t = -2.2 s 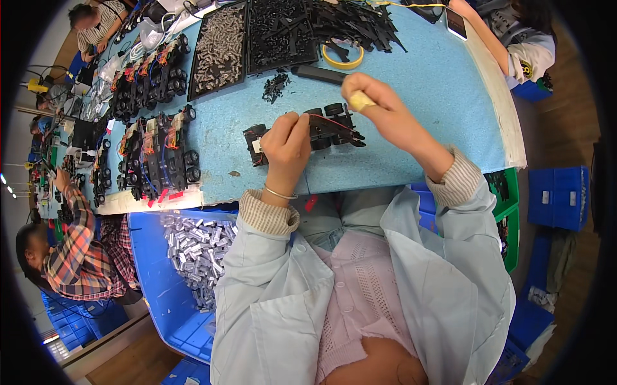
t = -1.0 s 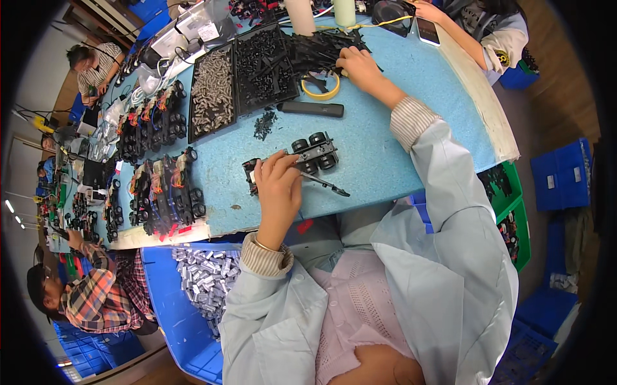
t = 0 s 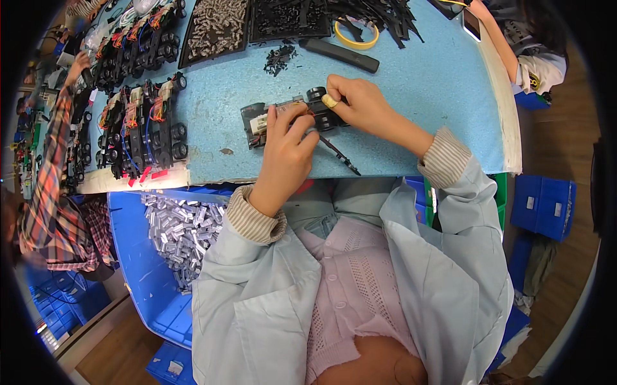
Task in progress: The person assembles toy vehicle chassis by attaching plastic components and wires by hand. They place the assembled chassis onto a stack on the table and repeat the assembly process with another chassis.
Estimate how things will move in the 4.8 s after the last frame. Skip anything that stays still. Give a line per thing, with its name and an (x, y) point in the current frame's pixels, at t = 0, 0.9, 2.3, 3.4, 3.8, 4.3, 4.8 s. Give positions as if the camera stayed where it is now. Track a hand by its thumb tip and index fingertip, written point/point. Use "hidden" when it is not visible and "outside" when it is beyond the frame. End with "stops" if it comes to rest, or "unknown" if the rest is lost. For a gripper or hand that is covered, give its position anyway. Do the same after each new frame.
black six-wheeled toy truck chassis: (297, 118) (301, 119) (304, 118) (314, 114) (305, 114) (304, 118) (306, 123)
black plastic chassis cover plate with wires: (336, 153) (338, 150) (340, 153) (339, 110) (327, 110) (326, 116) (328, 119)
left hand: (305, 142)/(307, 140) (305, 144)/(307, 142) (308, 146)/(310, 144) (310, 113)/(304, 117) (301, 114)/(295, 120) (299, 120)/(294, 125) (306, 139)/(316, 120)
right hand: (328, 99)/(342, 97) (328, 104)/(335, 94) (340, 113)/(336, 108) (363, 119)/(350, 105) (345, 118)/(333, 106) (350, 123)/(331, 111) (347, 128)/(336, 116)

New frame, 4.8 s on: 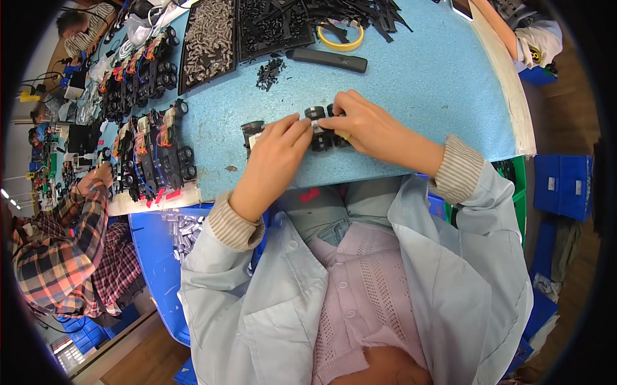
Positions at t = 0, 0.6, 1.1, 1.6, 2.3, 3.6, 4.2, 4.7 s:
black six-wheeled toy truck chassis: (301, 133) (303, 151) (301, 148) (302, 147) (312, 162) (167, 148) stops
black plastic chassis cover plate with wires: (321, 126) (332, 142) (331, 139) (331, 138) (342, 162) hidden (168, 166) (168, 166)
left hand: (302, 148)/(309, 129) (304, 169)/(313, 147) (301, 168)/(312, 141) (299, 167)/(313, 140) (307, 178)/(323, 155) (207, 144)/(184, 117) (273, 62)/(271, 49) (276, 63)/(273, 50)
right hand: (342, 132)/(329, 122) (348, 135)/(351, 120) (373, 131)/(362, 112) (356, 142)/(352, 134) (363, 133)/(344, 115) (249, 52)/(241, 45) (310, 34)/(300, 36) (312, 31)/(300, 32)

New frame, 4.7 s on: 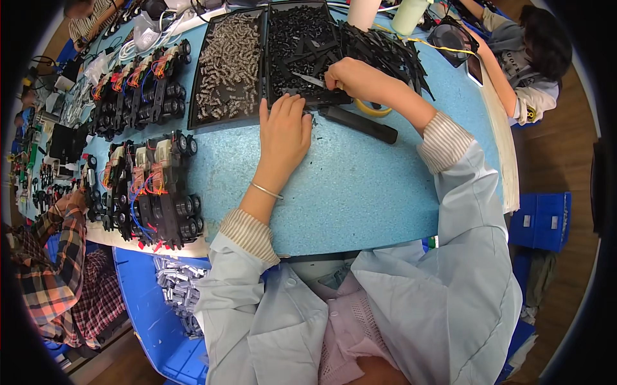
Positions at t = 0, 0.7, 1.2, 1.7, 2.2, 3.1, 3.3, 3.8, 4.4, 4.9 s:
flat tapered black plastic strip: (310, 80) (304, 86) (297, 90) (290, 94) (302, 86) (302, 86) (302, 86) (302, 86) (304, 86) (294, 99)
left hand: (305, 116)/(303, 100) (306, 114)/(305, 100) (307, 112)/(305, 99) (283, 101)/(282, 90) (321, 130)/(305, 108) unknown
right hand: (343, 85)/(330, 84) (326, 89)/(319, 77) (326, 86)/(318, 82) (312, 104)/(306, 95) (349, 81)/(338, 74) (338, 79)/(329, 75) (342, 79)/(330, 74) (336, 78)/(324, 72) (331, 86)/(321, 72) (315, 104)/(308, 92)

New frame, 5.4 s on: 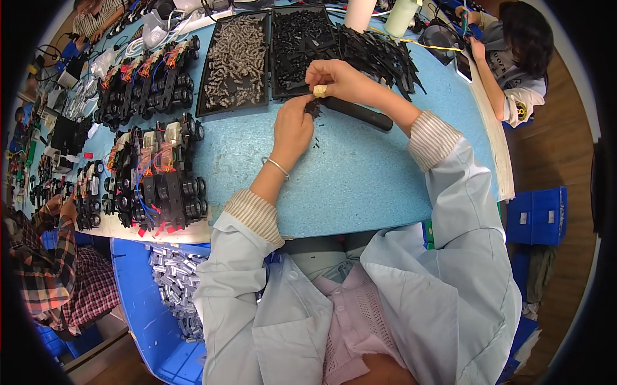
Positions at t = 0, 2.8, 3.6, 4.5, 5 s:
left hand: (302, 113)/(309, 96) (322, 120)/(316, 98) (320, 118)/(315, 97) (317, 116)/(315, 99) (292, 114)/(302, 98)
right hand: (316, 91)/(312, 83) (332, 77)/(316, 71) (332, 87)/(317, 80) (327, 89)/(320, 87) (311, 99)/(305, 98)

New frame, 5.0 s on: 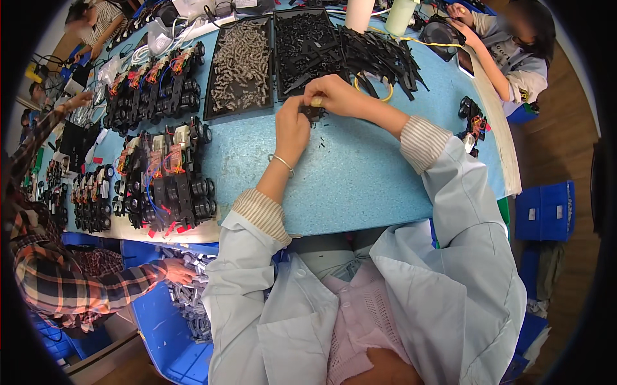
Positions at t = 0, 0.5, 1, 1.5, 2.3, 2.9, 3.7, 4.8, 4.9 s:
black six-wheeled toy truck chassis: (471, 125) (471, 125) (471, 125) (471, 125) (471, 125) (471, 125) (385, 156) (318, 168) (318, 168)
black plastic chassis cover plate with wires: hidden hidden hidden hidden hidden hidden (423, 179) (350, 189) (350, 189)
left hand: (297, 115)/(306, 99) (312, 112)/(312, 99) (315, 114)/(314, 100) (309, 110)/(311, 99) (304, 106)/(311, 95) unknown
right hand: (315, 100)/(309, 99) (339, 83)/(328, 79) (340, 92)/(326, 90) (333, 85)/(326, 83) (323, 102)/(318, 96) (422, 134)/(426, 102) (404, 191)/(405, 159) (230, 89)/(228, 86) (228, 87)/(227, 85)

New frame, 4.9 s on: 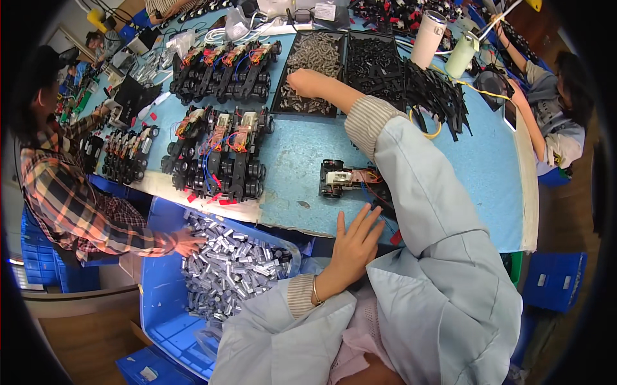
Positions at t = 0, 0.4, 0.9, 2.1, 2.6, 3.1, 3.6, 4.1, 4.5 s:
black six-wheeled toy truck chassis: (366, 180) (366, 180) (366, 181) (380, 197) stops
black plastic chassis cover plate with wires: (384, 204) (384, 204) (384, 204) (375, 136) (373, 135) (370, 142) (377, 147) (380, 151) (389, 147)
left hand: (371, 243)/(381, 224) (365, 243)/(375, 224) (371, 240)/(382, 225) (369, 150)/(375, 150) (375, 149)/(376, 149) (347, 142)/(348, 145) (374, 151)/(372, 151) (380, 159)/(375, 167) (390, 165)/(382, 169)
right hand: (297, 89)/(297, 87) (349, 114)/(339, 112) (389, 179)/(383, 175) (397, 127)/(395, 114) (379, 140)/(373, 140) (378, 151)/(379, 145) (395, 144)/(389, 134) (390, 158)/(387, 153) (402, 160)/(392, 143)

